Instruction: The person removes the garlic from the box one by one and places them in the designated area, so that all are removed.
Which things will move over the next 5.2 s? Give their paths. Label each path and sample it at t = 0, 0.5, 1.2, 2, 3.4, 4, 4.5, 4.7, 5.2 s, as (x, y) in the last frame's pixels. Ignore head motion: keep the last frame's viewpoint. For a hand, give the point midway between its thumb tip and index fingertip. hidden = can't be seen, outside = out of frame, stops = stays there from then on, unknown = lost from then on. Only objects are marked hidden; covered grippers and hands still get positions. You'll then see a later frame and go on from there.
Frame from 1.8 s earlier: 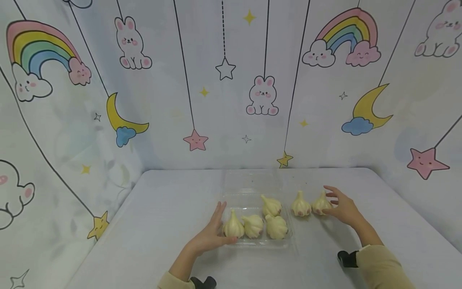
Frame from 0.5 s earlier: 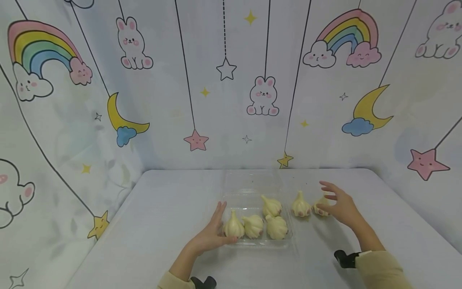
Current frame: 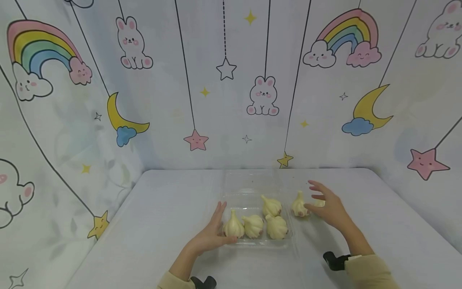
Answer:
pale yellow garlic bulb: (271, 207) (271, 207) (271, 207) (271, 207) (269, 207) (267, 207) (268, 205) (270, 203) (277, 200)
right hand: (309, 194) (297, 195) (284, 196) (273, 201) (264, 205) (265, 202) (268, 200) (270, 199) (277, 195)

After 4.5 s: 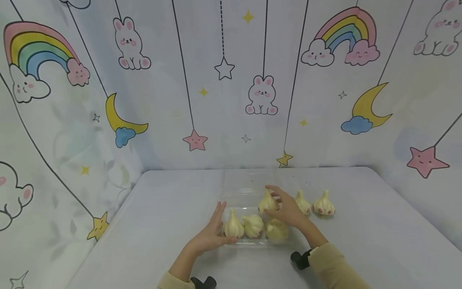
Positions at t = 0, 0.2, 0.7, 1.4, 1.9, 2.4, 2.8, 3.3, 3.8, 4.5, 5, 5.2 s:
pale yellow garlic bulb: (268, 205) (270, 203) (276, 199) (288, 198) (299, 199) (310, 197) (319, 195) (335, 193) (345, 195) (347, 201) stops
right hand: (267, 200) (269, 199) (276, 194) (289, 193) (299, 193) (310, 191) (319, 189) (337, 188) (347, 190) (349, 197) (346, 199) (345, 199)

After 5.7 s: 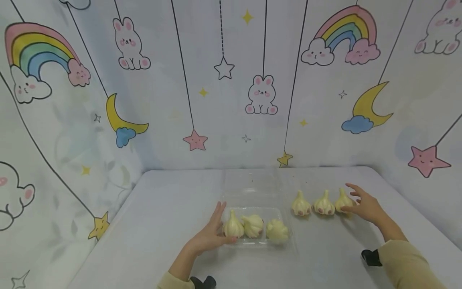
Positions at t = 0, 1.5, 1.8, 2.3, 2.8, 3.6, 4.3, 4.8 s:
right hand: (346, 198) (339, 184) (335, 186) (328, 188) (317, 191) (293, 194) (271, 197) (261, 199)

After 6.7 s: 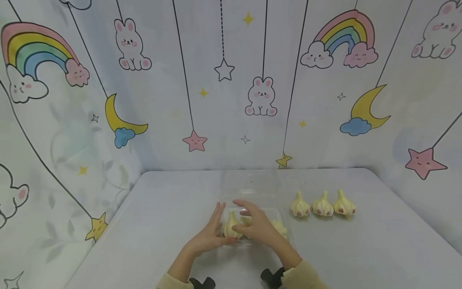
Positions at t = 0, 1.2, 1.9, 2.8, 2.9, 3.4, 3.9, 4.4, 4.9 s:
pale yellow garlic bulb: (232, 227) (232, 227) (230, 228) (231, 222) (231, 221) (232, 218) (237, 217) (244, 215) (252, 212)
right hand: (235, 215) (227, 220) (226, 221) (228, 215) (229, 214) (231, 212) (236, 211) (244, 209) (251, 208)

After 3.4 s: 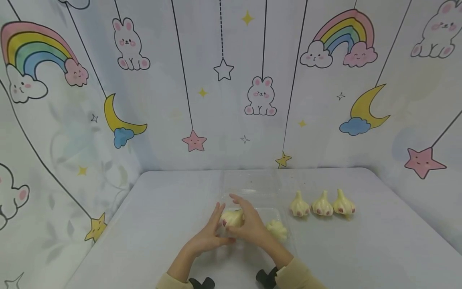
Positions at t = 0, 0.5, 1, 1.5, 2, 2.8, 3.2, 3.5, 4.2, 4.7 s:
pale yellow garlic bulb: (232, 218) (237, 217) (244, 215) (252, 212) (265, 208) (286, 207) (297, 207) (304, 208) (309, 213) (307, 219)
right hand: (230, 212) (236, 211) (244, 209) (251, 208) (265, 204) (286, 204) (297, 204) (304, 203) (309, 210) (306, 217)

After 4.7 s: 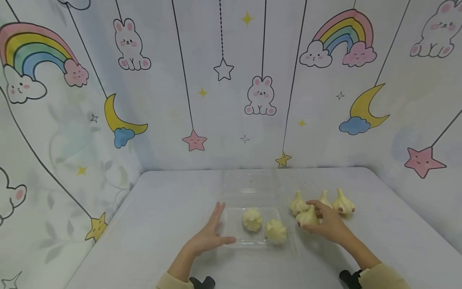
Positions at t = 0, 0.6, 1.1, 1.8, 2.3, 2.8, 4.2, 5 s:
right hand: (306, 216) (303, 219) (302, 217) (300, 207) (288, 206) (272, 210) (247, 218) (245, 222)

